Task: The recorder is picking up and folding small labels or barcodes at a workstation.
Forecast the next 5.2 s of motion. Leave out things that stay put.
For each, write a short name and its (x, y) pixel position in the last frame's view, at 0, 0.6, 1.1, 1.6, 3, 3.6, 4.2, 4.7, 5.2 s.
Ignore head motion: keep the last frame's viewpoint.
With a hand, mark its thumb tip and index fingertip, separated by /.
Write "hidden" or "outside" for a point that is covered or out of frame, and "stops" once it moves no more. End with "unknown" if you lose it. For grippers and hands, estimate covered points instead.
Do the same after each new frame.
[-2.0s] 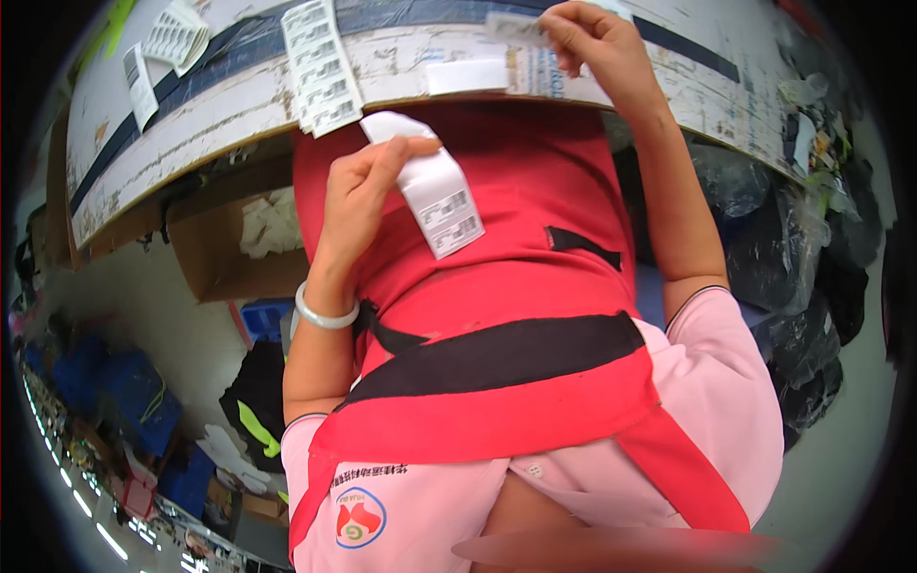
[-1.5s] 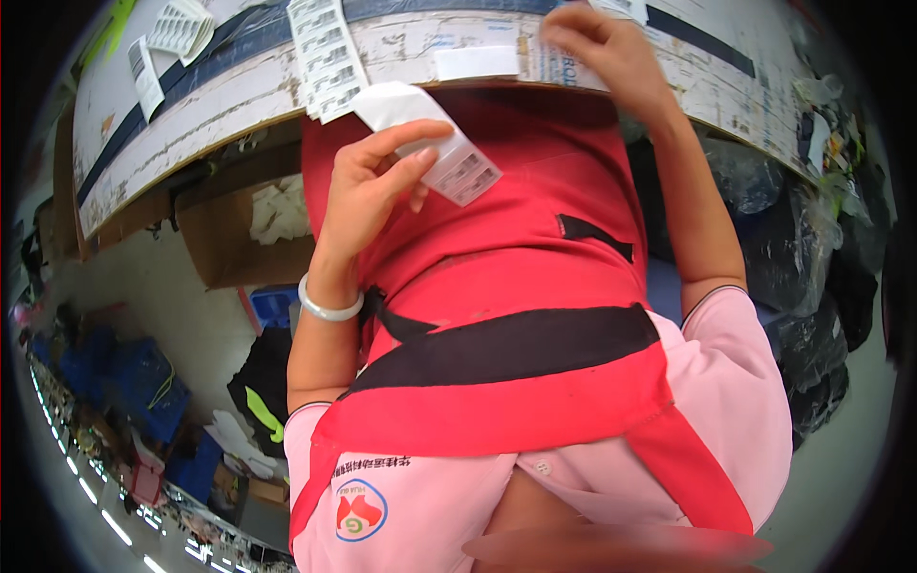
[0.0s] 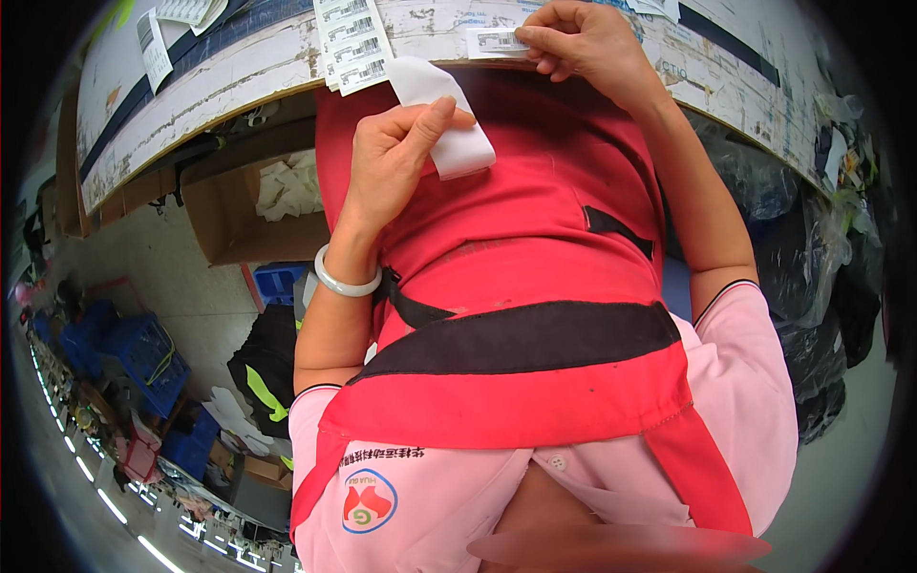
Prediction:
white label backing strip: (450, 122) (454, 118) (441, 108) (427, 82) hidden (445, 107) (366, 144) hidden hidden
small barcode label: (502, 42) (503, 38) outside (664, 5) hidden hidden hidden hidden hidden
small barcode label: hidden hidden (477, 165) (473, 125) (502, 41) (502, 40) outside outside hidden
left hand: (446, 104)/(466, 121) (452, 103)/(471, 120) (459, 134)/(464, 105) (464, 120)/(471, 97) unknown
right hand: (527, 30)/(529, 39) (526, 30)/(526, 39) (659, 9)/(669, 16) (497, 134)/(493, 131) (525, 28)/(527, 37) (526, 25)/(526, 37) (655, 4)/(671, 4) outside (514, 20)/(509, 6)

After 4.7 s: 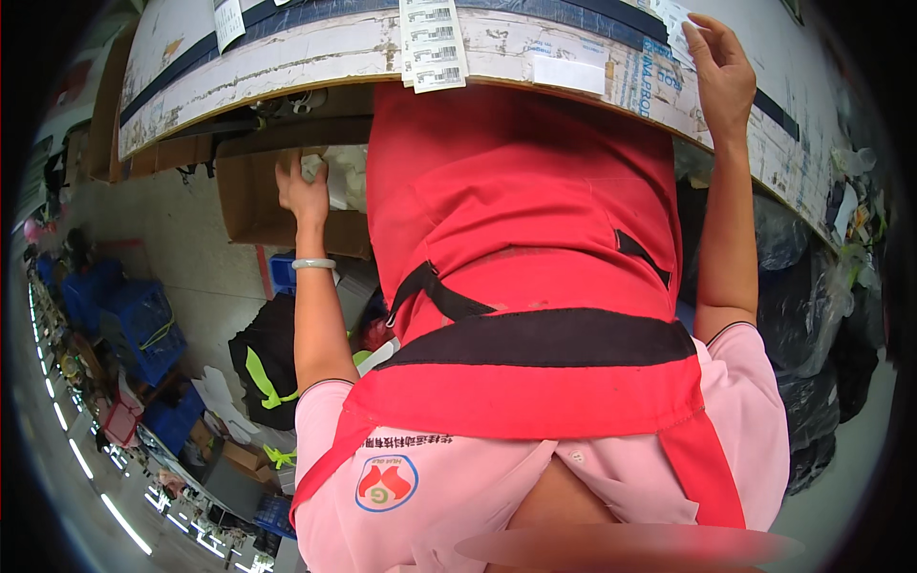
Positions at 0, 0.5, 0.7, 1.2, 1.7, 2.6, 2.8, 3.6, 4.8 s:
long barcode label backing strip: (434, 37) (435, 29) (433, 31) (448, 107) (457, 103) (477, 173) (480, 173) (494, 169) (524, 146)
long barcode label strip: hidden hidden hidden (430, 20) (417, 18) (426, 54) stops
small barcode label: hidden hidden hidden hidden hidden (488, 138) (493, 137) (511, 132) (567, 73)
small barcode label: hidden hidden hidden hidden hidden (488, 163) (491, 163) (508, 165) (530, 126)
small barcode label: hidden hidden hidden hidden hidden (472, 187) (474, 187) (490, 186) (522, 153)
small barcode label: hidden hidden hidden hidden hidden (464, 210) (466, 211) hidden (515, 178)
left hand: (316, 166)/(296, 152) (433, 81)/(434, 64) (422, 85)/(424, 71) (417, 115)/(428, 110) (425, 71)/(442, 75) (498, 141)/(502, 131) (502, 142)/(506, 127) (516, 149)/(517, 133) (493, 121)/(505, 118)
right hand: (686, 31)/(692, 17) (581, 56)/(578, 42) (502, 83)/(494, 98) (470, 134)/(460, 149) (484, 149)/(483, 147) (526, 141)/(511, 146) (525, 142)/(511, 149) (527, 142)/(514, 154) (589, 68)/(588, 76)

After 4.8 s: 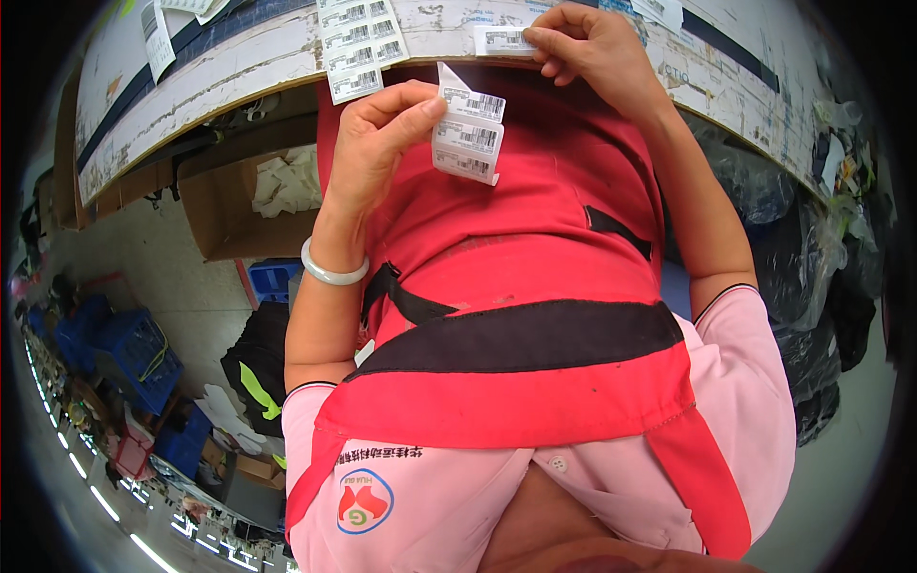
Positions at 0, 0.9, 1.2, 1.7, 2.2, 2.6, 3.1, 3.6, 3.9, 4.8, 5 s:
long barcode label backing strip: (467, 129) (469, 132) (472, 130) (456, 125) (477, 120) (455, 131) (457, 136) (456, 137) (457, 138) (448, 137) (451, 133)
small barcode label: (509, 40) (506, 40) (512, 39) (644, 3) (665, 10) hidden hidden hidden hidden hidden hidden
small barcode label: (474, 105) (480, 107) (484, 105) (482, 91) (490, 90) (502, 61) (512, 39) (510, 39) (508, 40) outside (645, 6)
small barcode label: (468, 135) (472, 136) (477, 136) (473, 125) (487, 122) (457, 134) (459, 136) (460, 138) (461, 139) (458, 136) (463, 132)
left hand: (431, 106)/(446, 99) (437, 107)/(452, 101) (440, 107)/(452, 101) (420, 103)/(435, 96) (447, 104)/(454, 100) (419, 68)/(441, 83) (429, 72)/(448, 85) (428, 73)/(447, 86) (429, 75)/(448, 88) (409, 72)/(433, 74) (407, 70)/(430, 76)
right hand: (536, 32)/(537, 41) (530, 31)/(534, 41) (533, 28)/(536, 40) (648, 11)/(669, 19) (516, 87)/(507, 92) (503, 118)/(504, 101) (538, 29)/(538, 36) (534, 29)/(535, 36) (533, 29)/(534, 36) outside/(654, 7) (660, 18)/(675, 23)

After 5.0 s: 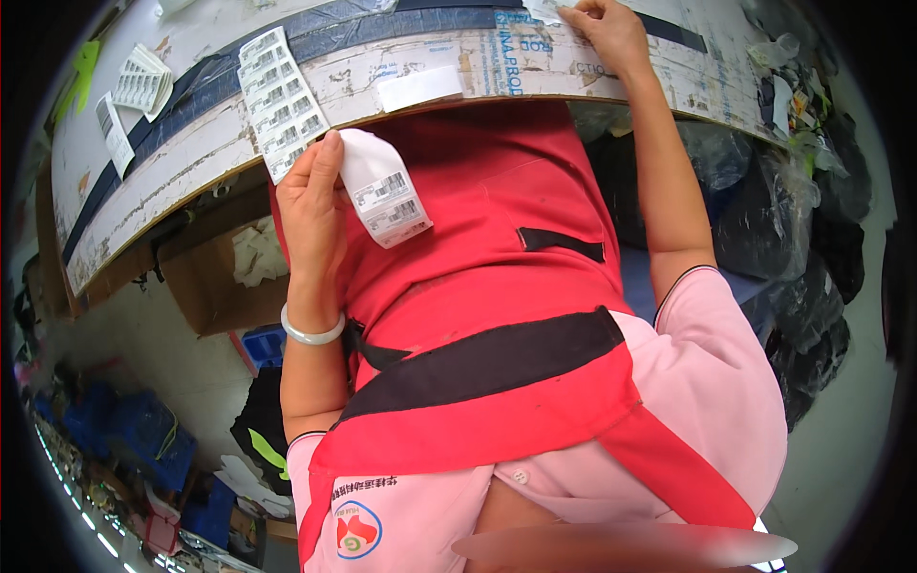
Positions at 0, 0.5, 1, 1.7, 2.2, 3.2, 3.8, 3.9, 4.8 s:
long barcode label backing strip: (383, 188) (385, 181) (402, 187) (394, 186) (395, 188) (384, 181) (390, 174) (390, 177) (396, 198)
small barcode label: (381, 191) (370, 177) (373, 179) (411, 89) (409, 89) (549, 8) (544, 17) hidden hidden
small barcode label: (393, 218) (386, 199) (404, 190) (389, 193) (390, 195) (391, 192) (375, 162) (372, 167) (411, 88)
small barcode label: hidden (404, 217) (421, 209) (405, 214) (406, 216) (405, 214) (405, 189) (400, 181) (405, 222)
small barcode label: hidden hidden hidden (411, 231) (412, 234) (417, 230) (412, 205) (406, 206) (414, 248)
left hand: (331, 140)/(353, 139) (333, 138)/(336, 109) (403, 182)/(401, 156) (357, 141)/(383, 141) (362, 142)/(385, 142) (368, 163)/(376, 138) (380, 170)/(387, 151) (385, 176)/(390, 157) (366, 148)/(393, 158)
right hand: (568, 16)/(584, 16) (409, 182)/(411, 179) (413, 152)/(411, 155) (438, 66)/(442, 72) (435, 67)/(440, 75) (567, 13)/(581, 9) (407, 161)/(411, 167) (406, 157)/(406, 162) (435, 68)/(439, 74)

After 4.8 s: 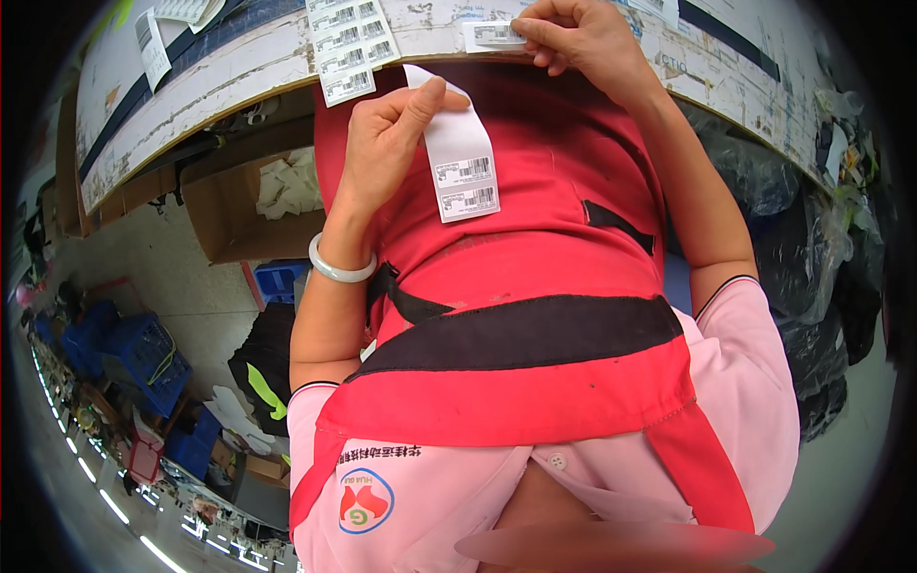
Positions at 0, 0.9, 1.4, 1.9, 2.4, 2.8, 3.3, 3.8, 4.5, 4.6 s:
long barcode label backing strip: (458, 145) (462, 146) (453, 138) (457, 129) (447, 109) (459, 144) (452, 131) stops
small barcode label: (497, 34) (494, 35) (569, 6) (658, 8) hidden hidden hidden hidden hidden hidden
small barcode label: (464, 172) (466, 170) (464, 173) (471, 159) (454, 109) (510, 35) (498, 36) (497, 34) (505, 34) (573, 2)
small barcode label: (468, 201) (470, 201) (472, 195) (485, 185) (477, 134) (483, 187) (460, 189) stops
left hand: (438, 85)/(461, 103) (443, 89)/(465, 106) (424, 96)/(452, 104) (458, 114)/(473, 97) (465, 125)/(469, 117) (434, 88)/(468, 129) (447, 90)/(468, 114) (451, 91)/(471, 118) (450, 93)/(472, 114) (447, 103)/(466, 113)
right hand: (523, 23)/(525, 30) (517, 23)/(517, 32) outside/(595, 8) (594, 25)/(592, 19) (492, 93)/(488, 96) (539, 31)/(534, 32) (527, 24)/(529, 31) (524, 24)/(526, 30) (540, 18)/(540, 29) (634, 8)/(620, 13)

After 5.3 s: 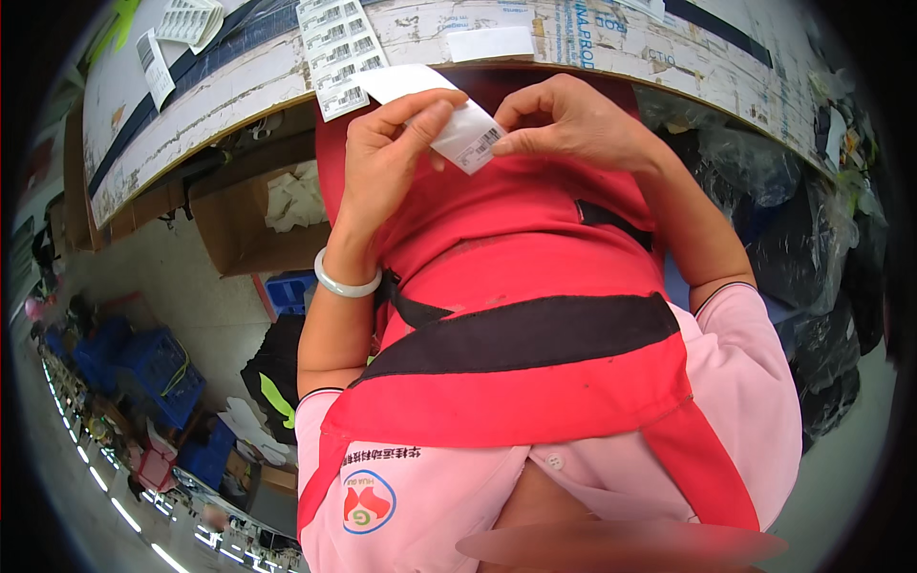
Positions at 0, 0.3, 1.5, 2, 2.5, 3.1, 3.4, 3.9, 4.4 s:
long barcode label backing strip: (438, 112) (427, 110) (443, 126) (445, 126) (445, 133) (301, 200) (316, 201) (313, 224) hidden
small barcode label: (480, 149) (463, 117) (482, 45) (479, 44) outside outside hidden hidden hidden
left hand: (451, 116)/(463, 100) (459, 136)/(463, 123) (446, 110)/(464, 135) (452, 112)/(467, 136) (456, 141)/(465, 150) (289, 191)/(296, 177) (303, 198)/(305, 189) (297, 219)/(298, 215) (295, 153)/(304, 141)
right hand: (503, 144)/(496, 135) (489, 112)/(486, 108) (508, 28)/(508, 36) (503, 29)/(504, 38) outside (570, 9)/outside (457, 56)/(441, 54) (460, 58)/(457, 51) (356, 87)/(342, 82)

